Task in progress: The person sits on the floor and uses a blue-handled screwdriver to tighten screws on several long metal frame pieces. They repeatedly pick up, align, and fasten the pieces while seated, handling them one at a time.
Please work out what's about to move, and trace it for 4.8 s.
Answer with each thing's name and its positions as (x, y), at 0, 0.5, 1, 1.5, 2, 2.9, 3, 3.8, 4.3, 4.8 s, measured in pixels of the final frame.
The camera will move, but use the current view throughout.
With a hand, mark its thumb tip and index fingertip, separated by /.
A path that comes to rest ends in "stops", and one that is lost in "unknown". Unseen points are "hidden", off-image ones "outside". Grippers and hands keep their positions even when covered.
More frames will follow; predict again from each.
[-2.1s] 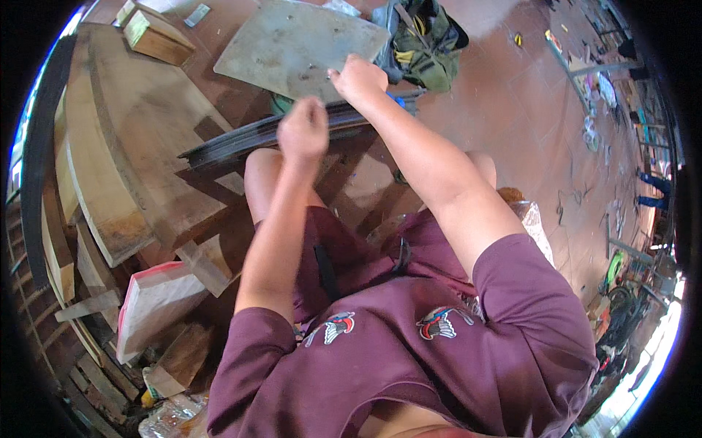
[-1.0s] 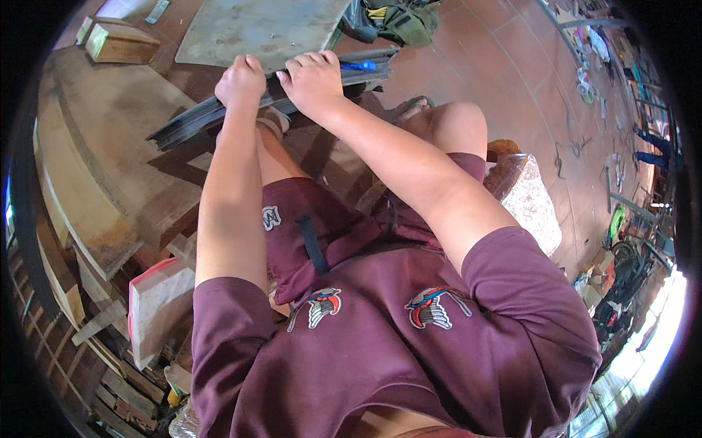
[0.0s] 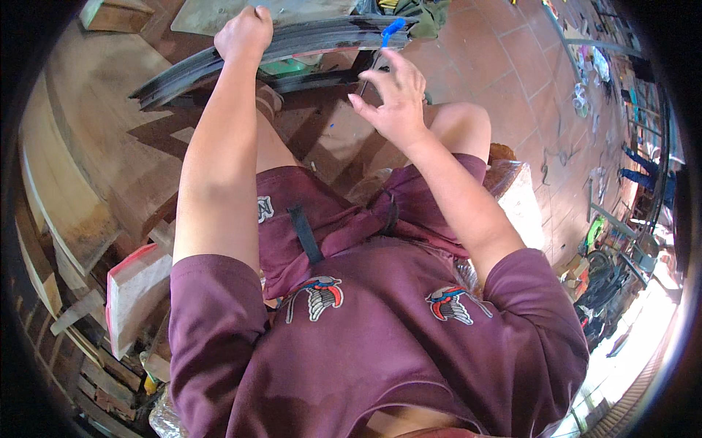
bundle of long dark metal frame pieces: (274, 44) (278, 45) (272, 55) (264, 71) (273, 59) (270, 66) (269, 68) (265, 74) (285, 61) (303, 49)
blue T-handle screwdriver: (387, 35) (392, 40) (418, 26) (404, 25) (409, 40) (385, 27) (391, 29) (405, 64) (470, 31) (470, 31)
left hand: (258, 8)/(249, 18) (261, 10)/(250, 19) (275, 17)/(263, 28) (276, 27)/(265, 41) (279, 18)/(269, 31) (272, 24)/(261, 37) (275, 26)/(263, 39) (275, 27)/(266, 42) (272, 27)/(259, 37) (248, 35)/(237, 45)
right hand: (355, 96)/(366, 78) (382, 103)/(383, 93) (460, 51)/(469, 50) outside (384, 103)/(406, 105) (386, 35)/(397, 25) (394, 32)/(405, 28) (404, 45)/(403, 35) (438, 77)/(437, 77) (385, 44)/(393, 47)

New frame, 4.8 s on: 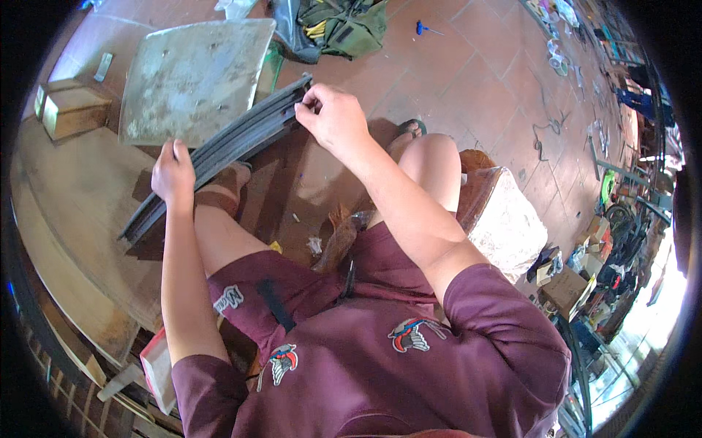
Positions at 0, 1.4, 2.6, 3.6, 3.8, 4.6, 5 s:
bundle of long dark metal frame pieces: (219, 151) (221, 208) (217, 136) (214, 144) (215, 145) (214, 148) (221, 137)
blue T-handle screwdriver: (423, 28) hidden (358, 95) (347, 105) (345, 106) (331, 106) (336, 95)
left hand: (178, 141)/(175, 149) (132, 204)/(121, 192) (164, 146)/(166, 150) (157, 155)/(162, 160) (158, 154)/(163, 158) (306, 84)/(287, 84) (304, 82)/(285, 82)

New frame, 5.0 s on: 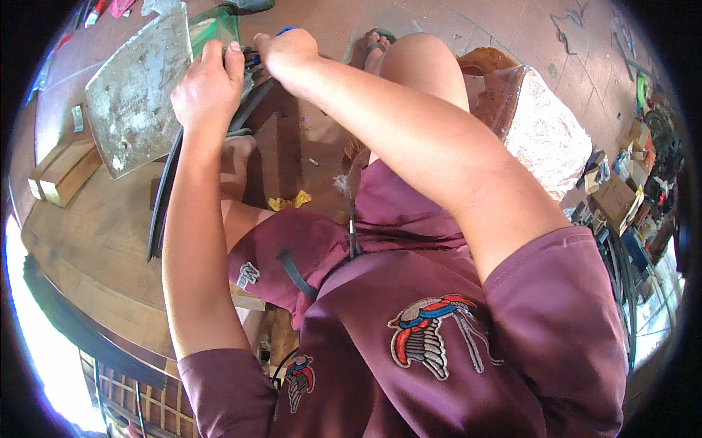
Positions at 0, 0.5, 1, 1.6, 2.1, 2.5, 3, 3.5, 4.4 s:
bundle of long dark metal frame pieces: (178, 145) (174, 132) (222, 82) (174, 132) (172, 129) (171, 133) (168, 139) (156, 132) (188, 153)
blue T-handle screwdriver: (274, 42) (286, 33) (261, 33) (258, 43) (254, 44) (257, 44) (262, 45) (247, 40) (287, 64)
left hand: (235, 45)/(219, 54) (247, 31)/(225, 44) (216, 37)/(202, 52) (222, 38)/(203, 51) (224, 39)/(205, 52) (225, 42)/(209, 56) (225, 44)/(206, 55) (211, 34)/(192, 44) (250, 64)/(228, 81)
right hand: (262, 39)/(270, 61) (267, 35)/(284, 55) (249, 26)/(264, 37) (254, 22)/(271, 43) (246, 33)/(268, 44) (246, 34)/(273, 42) (221, 33)/(237, 29) (265, 62)/(280, 69) (262, 61)/(291, 74)

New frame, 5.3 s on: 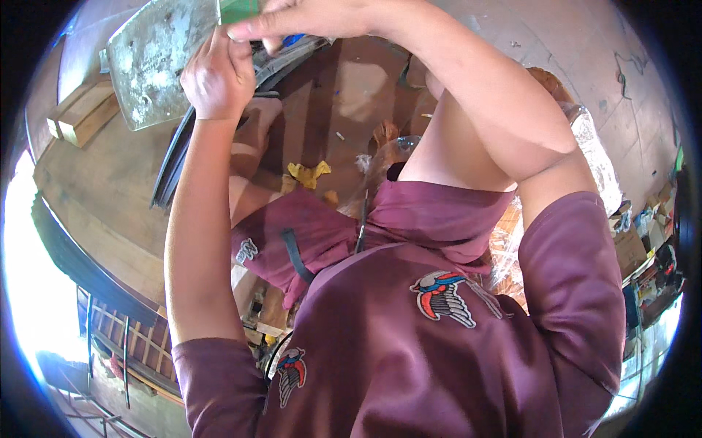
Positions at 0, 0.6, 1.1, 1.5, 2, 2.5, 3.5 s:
blue T-handle screwdriver: (293, 39) (303, 21) (308, 21) (315, 27) (310, 28) (302, 22) (304, 22)
left hand: (247, 31)/(239, 32) (237, 21)/(233, 22) (242, 23)/(237, 27) (250, 31)/(245, 36) (249, 33)/(243, 38) (244, 26)/(237, 29) (240, 23)/(238, 23)
right hand: (236, 32)/(283, 48) (318, 55)/(336, 53) (314, 43)/(313, 44) (301, 11)/(309, 20) (288, 18)/(298, 26) outside/(250, 6) outside

